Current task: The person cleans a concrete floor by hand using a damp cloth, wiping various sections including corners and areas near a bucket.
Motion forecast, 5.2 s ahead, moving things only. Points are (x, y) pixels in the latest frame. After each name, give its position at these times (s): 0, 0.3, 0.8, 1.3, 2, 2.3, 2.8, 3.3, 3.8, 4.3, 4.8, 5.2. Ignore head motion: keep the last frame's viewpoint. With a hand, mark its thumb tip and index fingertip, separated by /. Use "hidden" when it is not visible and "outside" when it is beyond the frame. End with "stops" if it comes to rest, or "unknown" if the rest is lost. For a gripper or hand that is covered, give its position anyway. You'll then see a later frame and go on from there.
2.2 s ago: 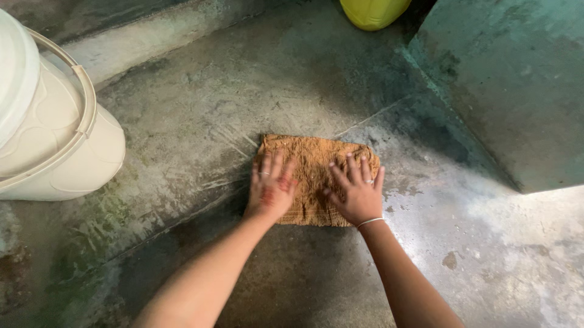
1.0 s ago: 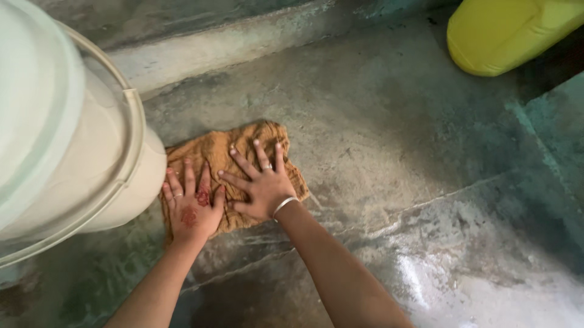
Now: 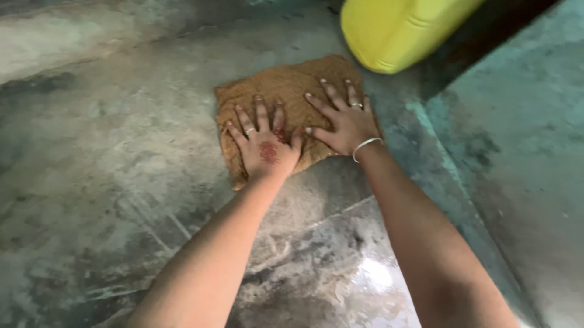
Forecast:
orange-brown cleaning cloth: (297, 117) (355, 153) (380, 215) (289, 176) (107, 231) (112, 259) (269, 199) (398, 241) (359, 263) (171, 217) (94, 180) (85, 129)
left hand: (301, 131)/(278, 100) (358, 169)/(342, 133) (368, 230)/(378, 196) (276, 178)/(286, 148) (102, 247)/(83, 206) (114, 270)/(92, 231) (266, 207)/(250, 171) (394, 260)/(391, 220) (341, 274)/(356, 239) (156, 233)/(151, 193) (94, 198)/(64, 171) (83, 145)/(59, 121)
right hand: (308, 135)/(308, 96) (365, 173)/(372, 134) (374, 235)/(406, 211) (277, 191)/(305, 165) (99, 265)/(100, 222) (110, 297)/(111, 250) (275, 222)/(282, 182) (404, 270)/(421, 232) (344, 283)/(371, 251) (157, 253)/(175, 205) (95, 200)/(82, 160) (90, 144)/(79, 107)

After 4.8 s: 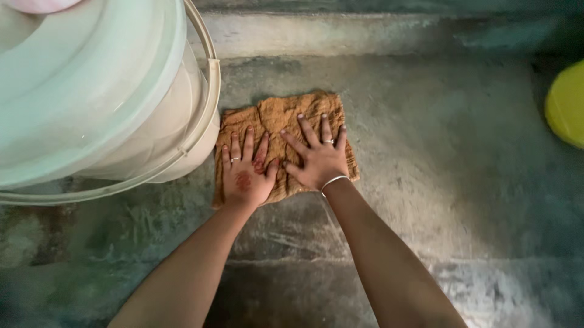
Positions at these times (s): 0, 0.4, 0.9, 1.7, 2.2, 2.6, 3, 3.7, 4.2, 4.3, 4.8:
orange-brown cleaning cloth: (284, 149) (287, 106) (277, 176) (265, 216) (244, 293) outside (217, 315) (498, 326) outside outside (393, 321)
left hand: (276, 162)/(264, 133) (281, 118)/(270, 94) (268, 194)/(260, 163) (269, 237)/(247, 215) (229, 318)/(225, 286) outside outside/(192, 294) outside/(495, 297) outside outside (376, 323)/(394, 290)
right hand: (284, 165)/(283, 131) (289, 120)/(290, 88) (275, 195)/(280, 158) (274, 233)/(257, 197) (240, 323)/(238, 278) outside outside/(223, 302) outside/(530, 324) outside outside outside/(408, 320)

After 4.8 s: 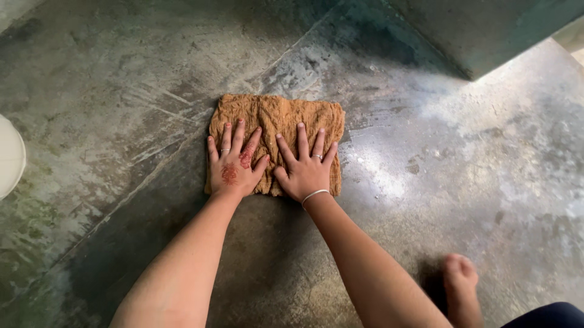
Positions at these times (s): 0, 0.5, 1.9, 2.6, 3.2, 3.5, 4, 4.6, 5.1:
orange-brown cleaning cloth: (275, 145) (272, 145) (246, 102) (331, 118) (479, 211) (507, 278) (456, 264) (330, 168) (224, 199)
left hand: (267, 157)/(259, 126) (266, 159)/(255, 130) (247, 123)/(225, 97) (325, 132)/(322, 97) (472, 222)/(482, 188) (500, 289)/(518, 260) (444, 258)/(469, 246) (313, 168)/(327, 145) (213, 210)/(204, 181)
right hand: (277, 168)/(280, 135) (276, 169)/(273, 133) (254, 116)/(243, 80) (343, 138)/(352, 107) (479, 232)/(504, 211) (497, 299)/(526, 289) (440, 269)/(473, 267) (320, 181)/(345, 158) (221, 223)/(224, 188)

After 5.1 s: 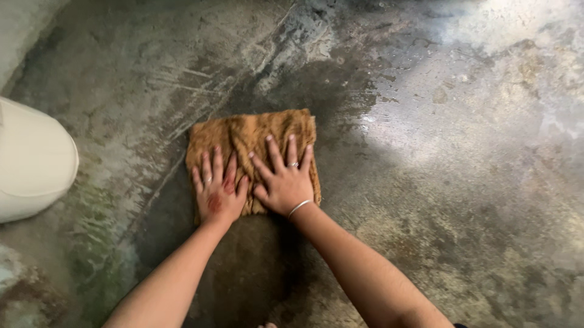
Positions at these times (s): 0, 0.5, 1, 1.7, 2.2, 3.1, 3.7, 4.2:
orange-brown cleaning cloth: (254, 164) (333, 198) (436, 175) (380, 82) (285, 119) (236, 127) (343, 31) (424, 44)
left hand: (246, 178)/(232, 152) (332, 214)/(316, 186) (433, 193)/(437, 156) (368, 93)/(373, 59) (274, 133)/(265, 100) (235, 144)/(208, 122) (340, 45)/(320, 18) (418, 58)/(407, 27)
right hand: (255, 186)/(252, 152) (346, 220)/(340, 186) (438, 203)/(451, 171) (372, 97)/(390, 68) (280, 143)/(287, 105) (246, 142)/(239, 108) (356, 39)/(355, 7) (433, 58)/(442, 26)

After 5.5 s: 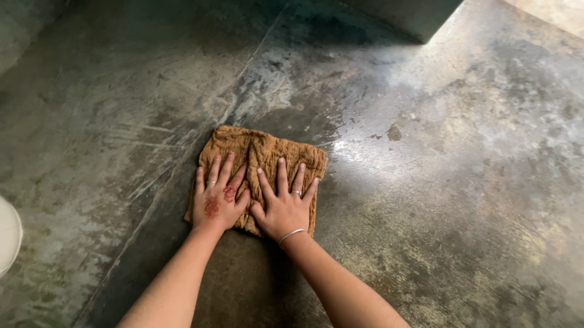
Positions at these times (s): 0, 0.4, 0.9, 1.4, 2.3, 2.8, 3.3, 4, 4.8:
orange-brown cleaning cloth: (256, 182) (247, 159) (219, 94) (199, 44) (183, 17) (278, 62) (345, 68) (228, 36) (155, 227)
left hand: (247, 190)/(243, 163) (242, 170)/(229, 146) (218, 107)/(199, 85) (201, 58)/(182, 41) (187, 33)/(164, 12) (286, 76)/(262, 58) (349, 83)/(334, 59) (224, 51)/(208, 29) (168, 243)/(132, 241)
right hand: (253, 203)/(261, 168) (251, 175)/(246, 142) (225, 106)/(215, 77) (207, 55)/(195, 28) (195, 28)/(180, 2) (295, 72)/(279, 49) (356, 84)/(348, 57) (237, 58)/(229, 29) (174, 237)/(139, 222)

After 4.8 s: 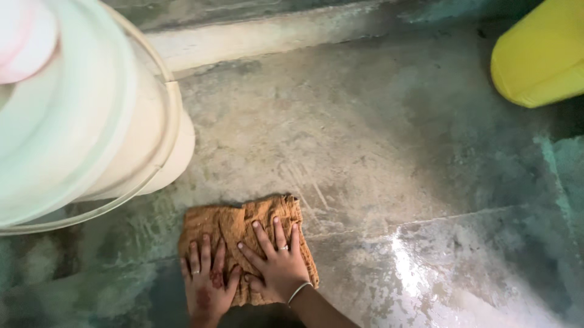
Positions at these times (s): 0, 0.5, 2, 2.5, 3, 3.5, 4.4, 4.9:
orange-brown cleaning cloth: (245, 252) (250, 185) (502, 257) (496, 278) (378, 202) (272, 232) (442, 204) (516, 303)
left hand: (240, 268)/(223, 240) (245, 198)/(227, 176) (497, 275)/(496, 239) (483, 289)/(495, 261) (363, 213)/(366, 187) (261, 250)/(249, 225) (438, 220)/(428, 188) (504, 319)/(510, 279)
right hand: (250, 282)/(240, 243) (256, 196)/(246, 167) (506, 279)/(525, 250) (479, 295)/(508, 273) (364, 225)/(384, 194) (270, 263)/(269, 223) (448, 226)/(459, 194) (512, 327)/(533, 303)

